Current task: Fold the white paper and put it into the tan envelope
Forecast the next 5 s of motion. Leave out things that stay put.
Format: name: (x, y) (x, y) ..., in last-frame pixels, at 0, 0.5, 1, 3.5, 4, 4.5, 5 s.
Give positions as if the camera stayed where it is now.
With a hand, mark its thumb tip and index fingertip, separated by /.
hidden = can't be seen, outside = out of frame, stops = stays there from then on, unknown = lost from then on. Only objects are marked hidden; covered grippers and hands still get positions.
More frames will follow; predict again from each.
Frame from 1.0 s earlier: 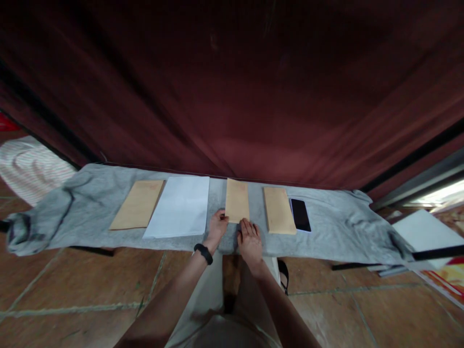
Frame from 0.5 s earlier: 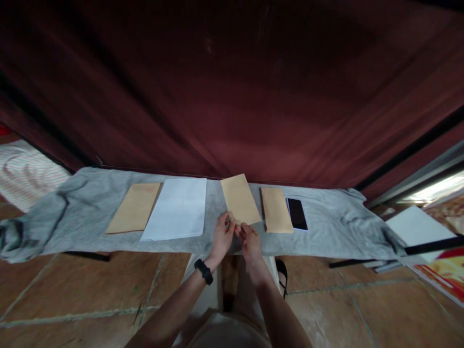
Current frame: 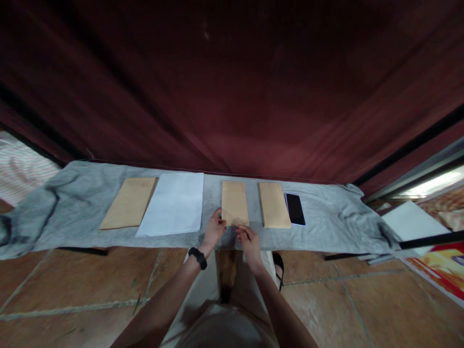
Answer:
left hand: (225, 223)/(225, 212) (232, 228)/(235, 221) (235, 239)/(236, 226) (223, 180)/(224, 182) (232, 244)/(230, 227) (231, 247)/(235, 228) (237, 242)/(239, 228)
right hand: (240, 229)/(236, 227) (237, 237)/(233, 225) (245, 235)/(243, 224) (224, 237)/(222, 225) (232, 240)/(232, 226) (242, 237)/(239, 226) (246, 236)/(244, 225)

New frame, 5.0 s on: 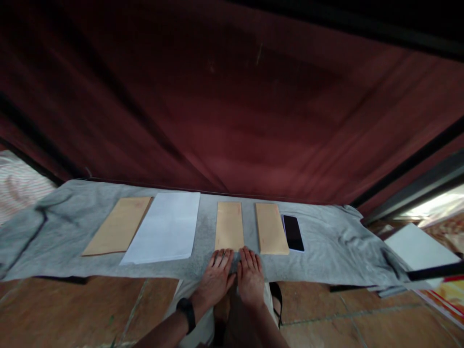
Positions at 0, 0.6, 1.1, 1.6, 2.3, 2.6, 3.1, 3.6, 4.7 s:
left hand: (231, 272)/(234, 254) (227, 269)/(230, 253) (227, 254)/(234, 248) (223, 240)/(223, 242) (222, 251)/(219, 249) (219, 252)/(218, 247) (231, 277)/(231, 259) (233, 277)/(234, 259) (220, 264)/(221, 251)
right hand: (241, 264)/(240, 251) (241, 264)/(240, 250) (241, 244)/(240, 242) (236, 248)/(233, 250) (245, 255)/(246, 245) (230, 272)/(227, 258) (235, 276)/(231, 259) (237, 274)/(234, 258) (233, 274)/(232, 257)

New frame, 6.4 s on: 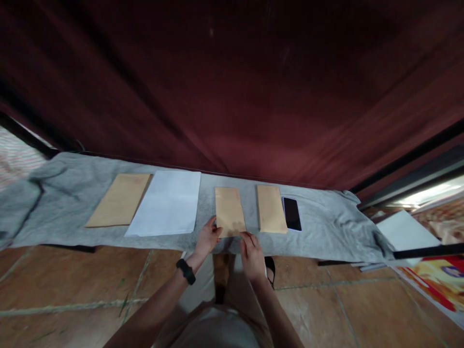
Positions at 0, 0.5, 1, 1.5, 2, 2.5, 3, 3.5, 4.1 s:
left hand: (222, 228)/(219, 218) (230, 219)/(233, 211) (237, 187)/(236, 186) (243, 185)/(240, 182) (210, 194)/(214, 196) (222, 256)/(227, 242) (224, 252)/(227, 238) (223, 252)/(226, 238) (230, 254)/(226, 236)
right hand: (241, 242)/(236, 236) (235, 249)/(232, 235) (235, 248)/(232, 233) (234, 249)/(232, 233) (235, 249)/(231, 235) (240, 235)/(234, 226) (221, 187)/(217, 190) (220, 184)/(222, 186) (229, 185)/(225, 187)

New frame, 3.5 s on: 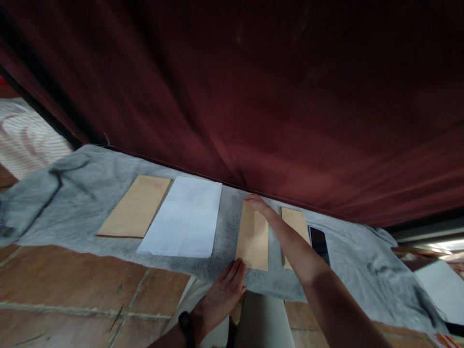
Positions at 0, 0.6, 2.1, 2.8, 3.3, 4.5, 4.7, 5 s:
tan envelope: (254, 234) (252, 233) (255, 234) (255, 234) (255, 234) (254, 218) (251, 224) (257, 234)
left hand: (242, 286)/(247, 268) (250, 290)/(247, 265) (250, 285)/(257, 266) (247, 286)/(260, 267) (241, 285)/(251, 267) (250, 252)/(252, 245) (255, 244)/(251, 243) (259, 259)/(253, 262)
right hand: (244, 201)/(245, 203) (255, 205)/(249, 205) (259, 289)/(257, 267) (260, 293)/(261, 269) (259, 293)/(261, 269) (267, 265)/(263, 254) (267, 264)/(261, 257) (267, 265)/(262, 266)

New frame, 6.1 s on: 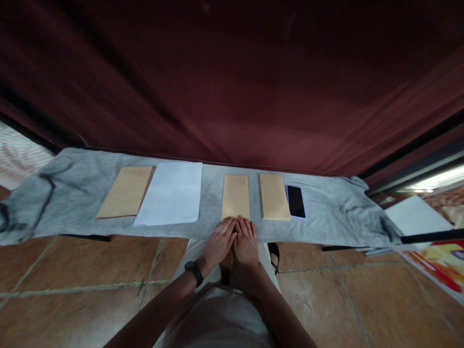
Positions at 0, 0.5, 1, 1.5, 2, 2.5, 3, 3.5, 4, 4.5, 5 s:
left hand: (234, 234)/(237, 223) (235, 234)/(238, 223) (230, 233)/(230, 220) (233, 234)/(237, 221) (229, 233)/(231, 221) (224, 218)/(222, 214) (227, 218)/(221, 215) (227, 217)/(222, 220) (228, 221)/(232, 215) (237, 234)/(240, 221) (229, 230)/(231, 220)

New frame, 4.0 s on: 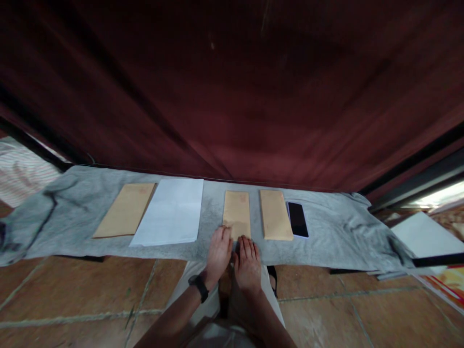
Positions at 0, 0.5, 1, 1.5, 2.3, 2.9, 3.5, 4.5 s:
tan envelope: (237, 215) (237, 215) (237, 215) (237, 214) (236, 211) (237, 212) (246, 204) (232, 215)
left hand: (229, 241)/(233, 234) (238, 256)/(241, 241) (230, 251)/(232, 240) (223, 241)/(226, 234) (238, 236)/(234, 238) (243, 243)/(241, 245) (236, 232)/(235, 234) (232, 239)/(226, 233)
right hand: (238, 254)/(239, 240) (243, 258)/(241, 241) (246, 253)/(244, 239) (236, 254)/(234, 240) (245, 241)/(239, 235) (248, 239)/(247, 240) (260, 235)/(255, 233) (240, 251)/(236, 240)

